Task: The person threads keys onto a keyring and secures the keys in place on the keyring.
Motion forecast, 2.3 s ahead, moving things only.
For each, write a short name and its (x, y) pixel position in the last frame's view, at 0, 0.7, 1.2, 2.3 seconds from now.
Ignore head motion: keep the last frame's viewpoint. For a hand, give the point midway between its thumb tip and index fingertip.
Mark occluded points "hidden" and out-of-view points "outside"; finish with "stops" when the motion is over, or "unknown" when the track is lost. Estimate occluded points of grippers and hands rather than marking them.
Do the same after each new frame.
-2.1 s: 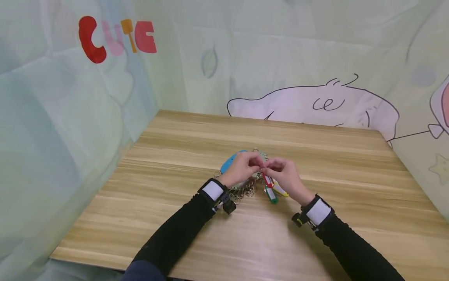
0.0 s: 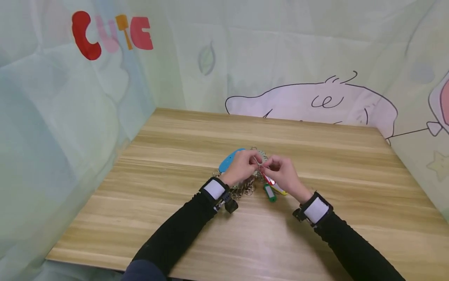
right hand: (253, 168) (253, 167) (253, 167) (264, 164)

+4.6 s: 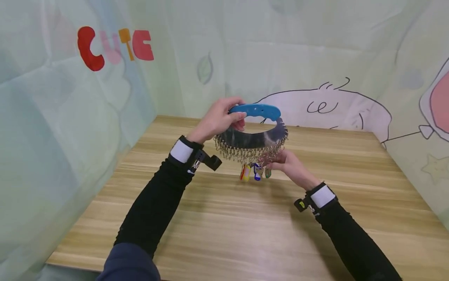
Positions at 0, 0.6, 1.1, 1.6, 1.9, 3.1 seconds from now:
right hand: (256, 161) (249, 167) (245, 164) (247, 168) (244, 167) (237, 164)

